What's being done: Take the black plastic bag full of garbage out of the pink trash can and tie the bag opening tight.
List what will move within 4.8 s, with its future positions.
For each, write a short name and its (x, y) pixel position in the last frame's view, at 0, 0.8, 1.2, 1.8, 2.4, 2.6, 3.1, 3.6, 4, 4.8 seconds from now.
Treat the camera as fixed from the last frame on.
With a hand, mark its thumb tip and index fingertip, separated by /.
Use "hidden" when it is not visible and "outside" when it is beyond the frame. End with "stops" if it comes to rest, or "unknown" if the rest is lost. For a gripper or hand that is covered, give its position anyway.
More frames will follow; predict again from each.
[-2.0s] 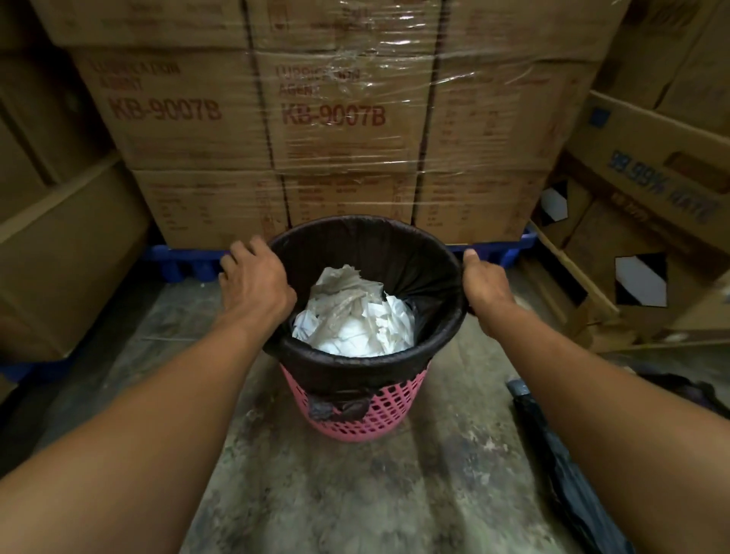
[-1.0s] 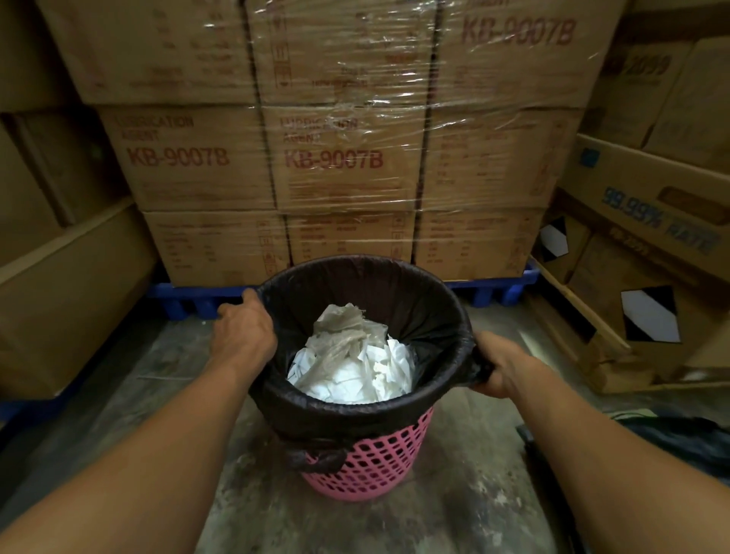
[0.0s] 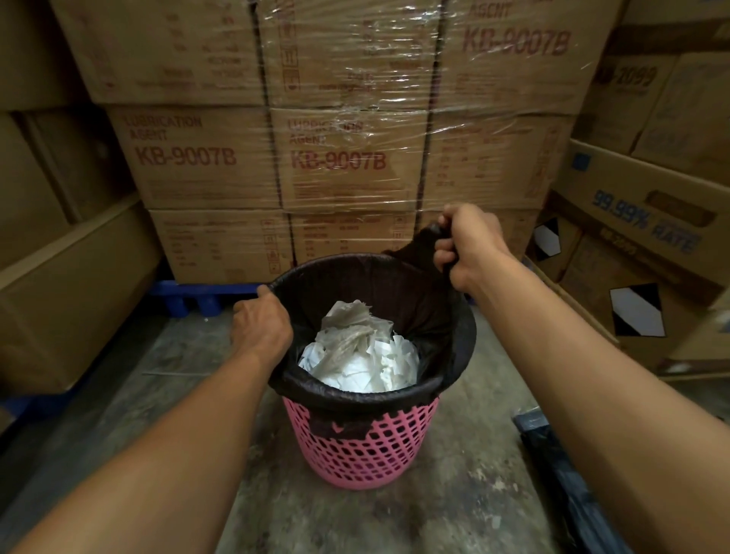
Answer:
filled black garbage bag: (368, 337) (366, 332) (356, 331) (360, 334) (367, 329) (367, 325) (369, 346) (359, 338) (362, 341) (357, 348)
left hand: (269, 310)/(264, 300) (277, 362)/(285, 366) (247, 271)/(251, 264) (249, 222)/(233, 213) (300, 228)/(283, 178) (247, 226)/(231, 216) (379, 270)/(363, 212) (365, 252)/(361, 255) (365, 239)/(373, 255) (356, 257)/(358, 271)
right hand: (444, 219)/(438, 215) (454, 209)/(443, 209) (446, 202)/(433, 201) (459, 184)/(440, 178) (441, 175)/(440, 176) (473, 162)/(484, 166) (391, 188)/(397, 182) (380, 235)/(369, 215) (392, 229)/(387, 231) (362, 326)/(341, 298)

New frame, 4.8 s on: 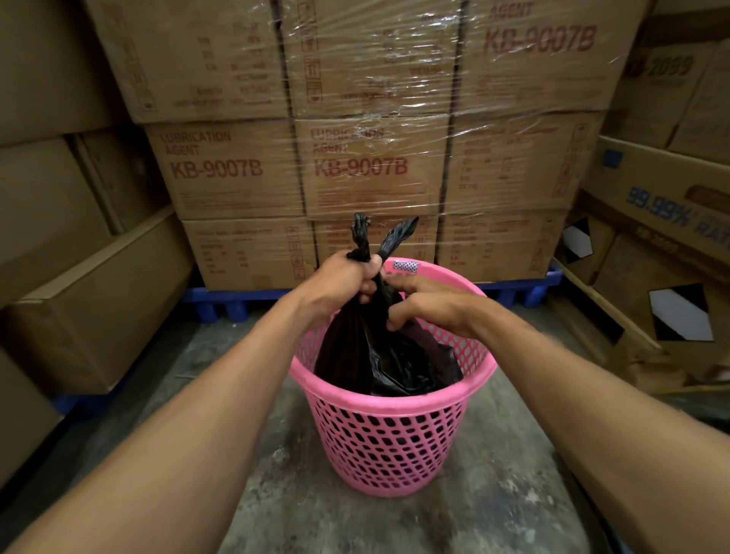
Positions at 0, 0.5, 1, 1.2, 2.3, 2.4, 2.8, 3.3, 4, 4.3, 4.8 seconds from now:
filled black garbage bag: (382, 351) (386, 353) (382, 355) (380, 351) (386, 345) (388, 352) (390, 358) stops
left hand: (379, 260)/(382, 273) (353, 266)/(358, 261) (359, 269)/(348, 292) (370, 284)/(353, 310) (353, 272)/(345, 283) (337, 283)/(333, 293) (363, 298)/(365, 311) (326, 314)/(327, 305) (335, 297)/(329, 292) (359, 262)/(375, 272) (401, 308)/(391, 302)
right hand: (387, 328)/(366, 301) (385, 304)/(382, 309) (375, 326)/(374, 308) (393, 308)/(388, 302) (402, 260)/(409, 263) (414, 284)/(419, 289) (411, 313)/(409, 311) (429, 330)/(430, 318) (437, 316)/(434, 312) (431, 266)/(432, 267) (393, 265)/(387, 246)

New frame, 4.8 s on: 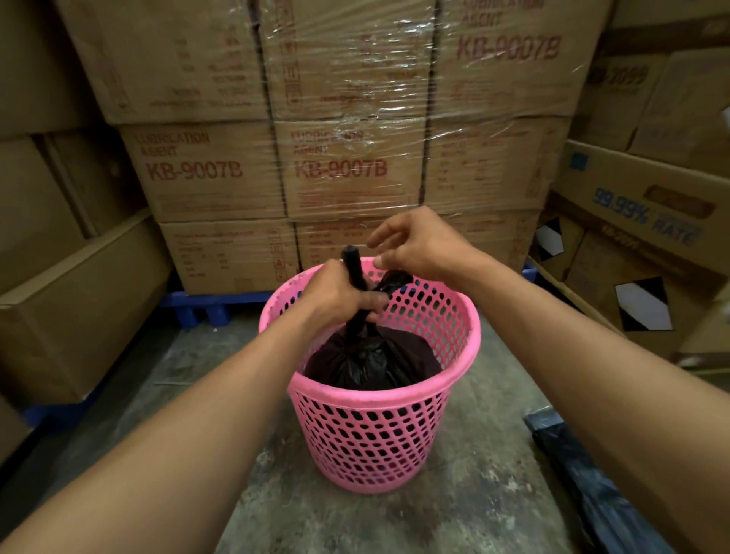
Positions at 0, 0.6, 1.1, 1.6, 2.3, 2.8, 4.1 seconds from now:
left hand: (382, 304)/(372, 299) (356, 283)/(376, 285) (365, 298)/(370, 303) (358, 269)/(353, 305) (340, 312)/(363, 306) (359, 298)/(350, 291) (353, 313)/(354, 313)
right hand: (373, 263)/(367, 244) (393, 254)/(390, 248) (412, 251)/(411, 244) (401, 243)/(398, 237) (409, 247)/(407, 241) (411, 291)/(409, 282) (388, 318)/(366, 319)

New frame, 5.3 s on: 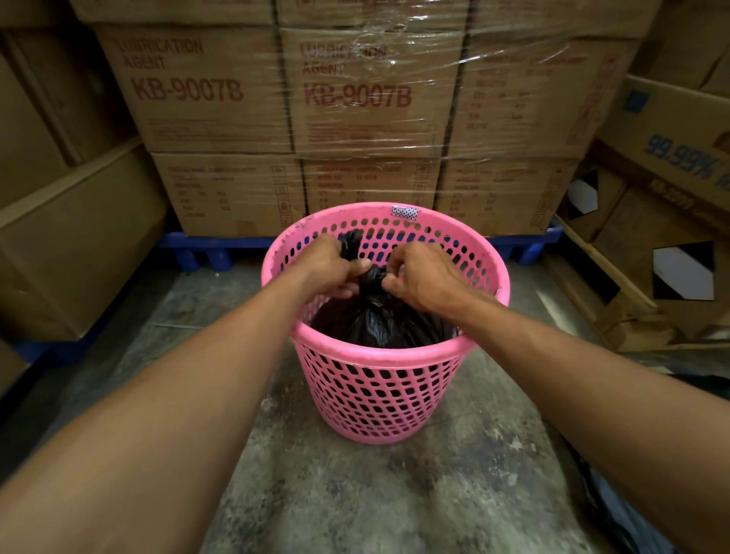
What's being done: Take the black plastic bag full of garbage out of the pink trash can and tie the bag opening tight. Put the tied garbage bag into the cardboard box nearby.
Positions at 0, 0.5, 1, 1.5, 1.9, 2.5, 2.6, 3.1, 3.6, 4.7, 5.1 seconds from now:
filled black garbage bag: (379, 319) (377, 316) (374, 316) (383, 318) (376, 316) (381, 317) (383, 317) (388, 315) (387, 316) (390, 236) hidden
left hand: (368, 264)/(363, 268) (348, 248)/(339, 261) (355, 241)/(341, 244) (402, 202)/(398, 208) (402, 209)/(404, 221) (380, 207)/(393, 211) (374, 206)/(395, 209) (356, 211)/(365, 192) (304, 232)/(293, 249) (281, 105)/(272, 133) outside
right hand: (389, 280)/(393, 283) (397, 305)/(407, 302) (406, 309)/(410, 304) (373, 272)/(378, 272) (381, 286)/(385, 281) (379, 266)/(387, 263) (390, 248)/(401, 241) (367, 236)/(383, 245) (385, 195)/(384, 209) outside outside

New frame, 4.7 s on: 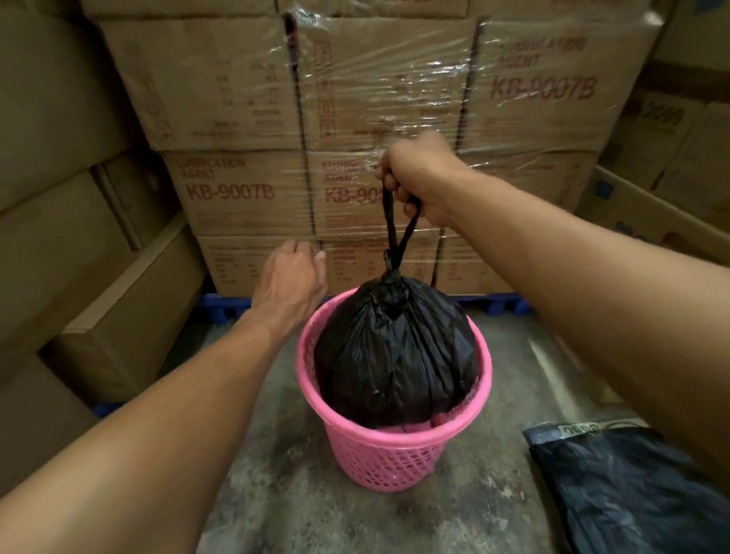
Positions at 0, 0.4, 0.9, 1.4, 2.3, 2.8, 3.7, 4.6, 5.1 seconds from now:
filled black garbage bag: (396, 352) (409, 98) hidden hidden hidden hidden hidden hidden hidden
left hand: (315, 249)/(307, 262) outside unknown
right hand: (393, 162)/(382, 167) outside unknown

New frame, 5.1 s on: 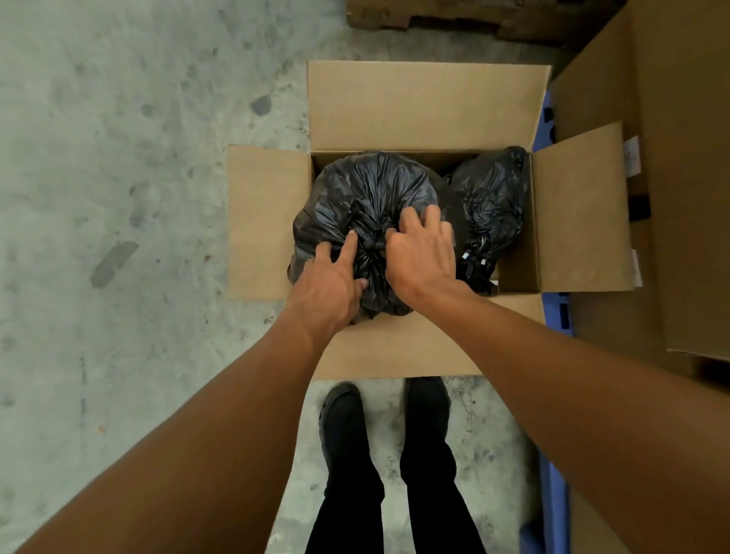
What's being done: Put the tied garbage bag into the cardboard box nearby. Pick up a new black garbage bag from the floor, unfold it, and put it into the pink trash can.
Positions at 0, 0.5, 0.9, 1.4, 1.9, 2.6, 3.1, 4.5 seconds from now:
filled black garbage bag: (371, 228) (372, 233) (374, 249) (374, 249) hidden hidden hidden hidden
left hand: (364, 273)/(349, 226) (361, 270)/(347, 224) (334, 226)/(317, 158) unknown
right hand: (395, 244)/(392, 237) (387, 253)/(402, 229) (446, 218)/(479, 174) unknown

